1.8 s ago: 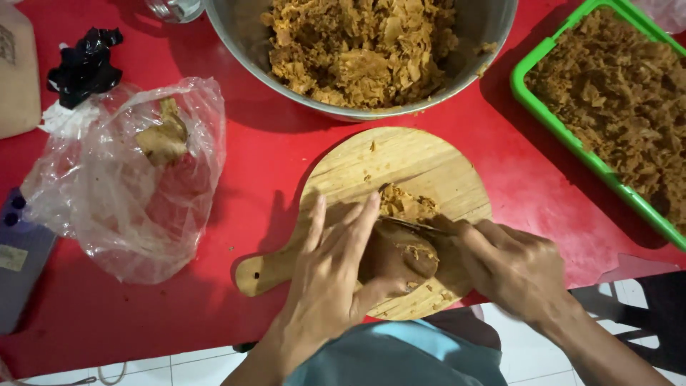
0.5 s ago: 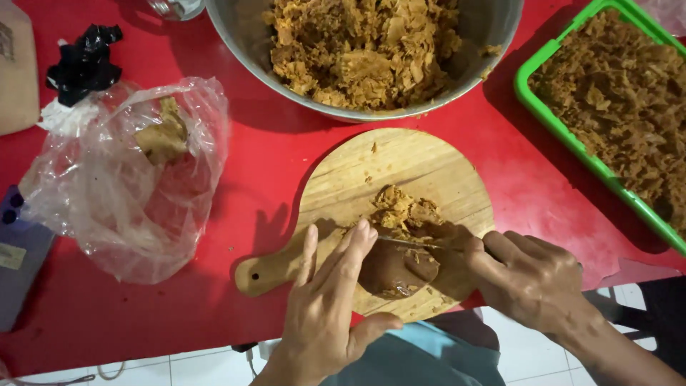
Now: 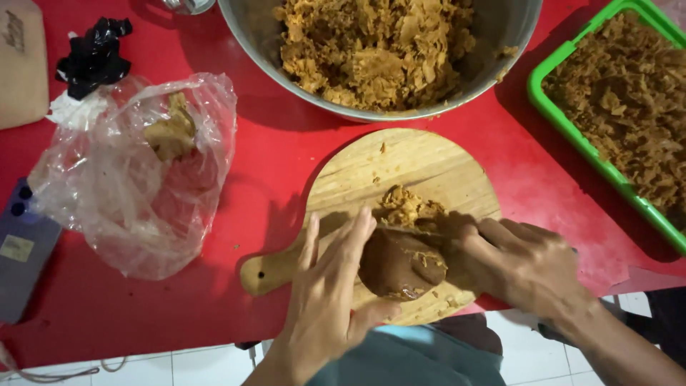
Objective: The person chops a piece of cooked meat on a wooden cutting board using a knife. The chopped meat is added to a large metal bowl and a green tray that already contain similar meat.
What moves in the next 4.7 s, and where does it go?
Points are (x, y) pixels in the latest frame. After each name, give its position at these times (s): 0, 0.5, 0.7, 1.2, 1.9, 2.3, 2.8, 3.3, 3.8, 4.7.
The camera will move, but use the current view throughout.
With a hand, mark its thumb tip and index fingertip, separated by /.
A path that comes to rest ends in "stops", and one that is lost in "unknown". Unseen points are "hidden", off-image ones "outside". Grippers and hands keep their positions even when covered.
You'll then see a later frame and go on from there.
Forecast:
kitchen knife: (439, 236) (437, 238) (433, 229) (449, 255) (435, 228) (450, 252) (441, 239) (464, 264) (450, 237) (448, 240)
left hand: (400, 312)/(364, 217) (402, 311)/(361, 224) (397, 291)/(357, 210) (412, 355)/(376, 249) (388, 299)/(357, 209) (413, 334)/(382, 234) (399, 289)/(368, 206) (421, 347)/(396, 237) (413, 282)/(387, 194) (407, 307)/(377, 214)
right hand: (479, 238)/(471, 242) (495, 235)/(468, 238) (462, 233)/(459, 234) (499, 250)/(498, 264) (468, 234)/(460, 234) (499, 252)/(486, 260) (469, 247)/(471, 251) (505, 266)/(506, 291) (481, 246)/(478, 256) (487, 250)/(475, 254)

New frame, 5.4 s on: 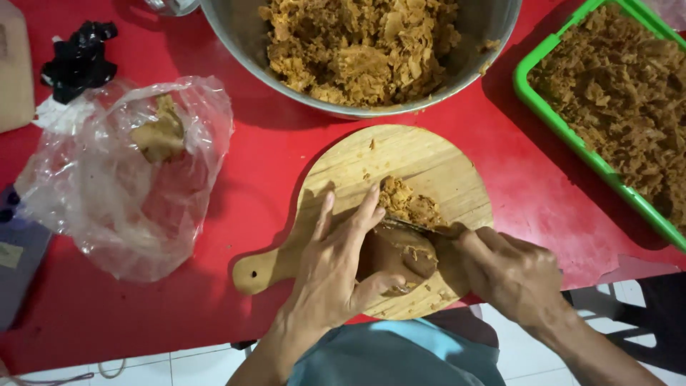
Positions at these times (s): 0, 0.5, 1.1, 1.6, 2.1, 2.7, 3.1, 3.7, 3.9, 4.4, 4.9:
kitchen knife: (437, 233) (432, 236) (433, 243) (422, 227) (429, 243) (432, 240) (431, 235) (429, 233) (439, 249) (426, 223) (429, 241)
left hand: (403, 280)/(375, 191) (398, 302)/(361, 217) (401, 335)/(359, 237) (377, 281)/(340, 207) (397, 327)/(350, 238) (395, 332)/(354, 235) (392, 313)/(348, 228) (392, 303)/(355, 221) (402, 349)/(363, 252) (382, 285)/(341, 210) (389, 317)/(348, 231)
right hand: (473, 244)/(469, 254) (479, 242)/(463, 244) (488, 237)/(480, 247) (457, 227)/(446, 228) (478, 235)/(469, 240) (487, 240)/(482, 246) (473, 232)/(468, 239) (467, 234)/(464, 240) (494, 233)/(487, 248) (450, 226)/(454, 228) (462, 280)/(471, 241)

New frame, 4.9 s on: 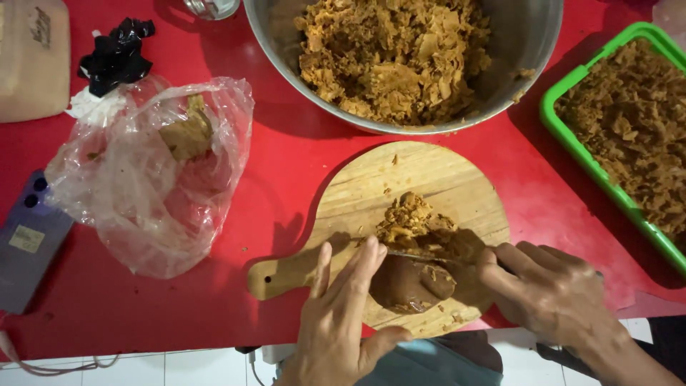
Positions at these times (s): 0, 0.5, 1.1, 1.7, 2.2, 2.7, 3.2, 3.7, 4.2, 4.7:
kitchen knife: (450, 261) (458, 259) (451, 253) (447, 260) (447, 253) (440, 250) (461, 265) (453, 257) (457, 270) (445, 247)
left hand: (409, 335)/(372, 245) (417, 343)/(383, 245) (421, 302)/(383, 224) (409, 331)/(374, 249) (412, 336)/(374, 245) (405, 320)/(364, 235) (415, 356)/(386, 253) (415, 325)/(386, 245) (418, 354)/(388, 260) (411, 299)/(377, 222)
right hand: (479, 302)/(490, 263) (490, 274)/(497, 271) (468, 250)/(479, 262) (483, 282)/(484, 262) (497, 258)/(479, 259) (483, 250)/(476, 253) (496, 266)/(504, 278) (489, 261)/(487, 273) (502, 267)/(499, 280) (471, 255)/(477, 259)

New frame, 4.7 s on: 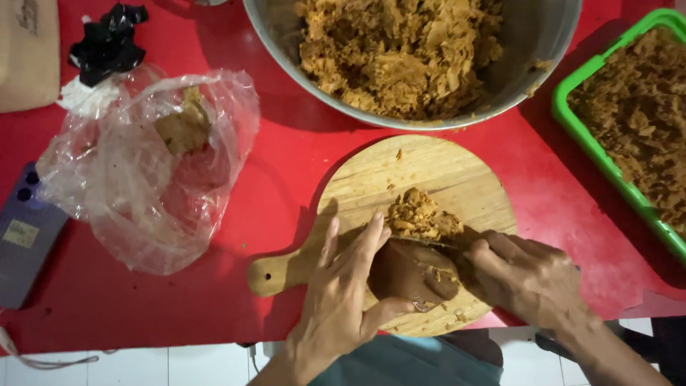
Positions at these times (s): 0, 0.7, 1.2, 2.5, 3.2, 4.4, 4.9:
kitchen knife: (450, 247) (459, 268) (450, 252) (457, 273) (449, 254) (456, 271) (446, 258)
left hand: (414, 302)/(380, 222) (422, 342)/(394, 244) (416, 310)/(378, 221) (429, 372)/(385, 267) (413, 339)/(371, 242) (425, 374)/(380, 267) (416, 342)/(361, 253)
right hand: (476, 253)/(483, 258) (508, 267)/(507, 289) (466, 266)/(469, 252) (520, 261)/(504, 269) (501, 252)/(496, 260) (534, 260)/(507, 270) (489, 255)/(489, 262)

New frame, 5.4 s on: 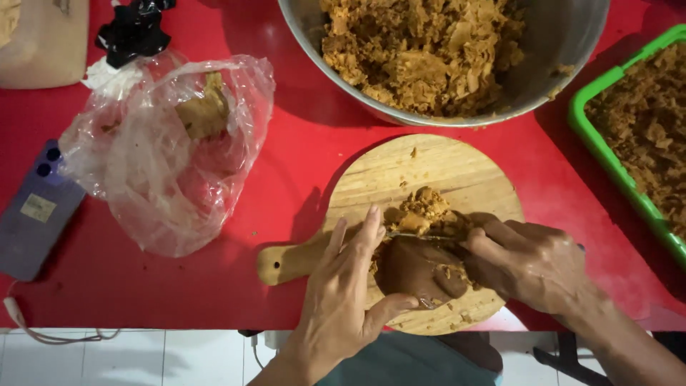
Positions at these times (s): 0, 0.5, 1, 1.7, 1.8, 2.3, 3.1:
kitchen knife: (450, 239) (471, 261) (455, 239) (459, 251) (458, 248) (477, 258) (483, 270)
left hand: (419, 302)/(374, 216) (441, 342)/(401, 241) (428, 289)/(392, 204) (429, 332)/(382, 235) (424, 320)/(378, 228) (425, 330)/(398, 234) (444, 357)/(414, 254)
right hand: (483, 238)/(481, 246) (518, 261)/(508, 273) (482, 249)/(484, 252) (515, 253)/(498, 258) (503, 247)/(491, 256) (520, 267)/(514, 276) (535, 277)/(535, 296)

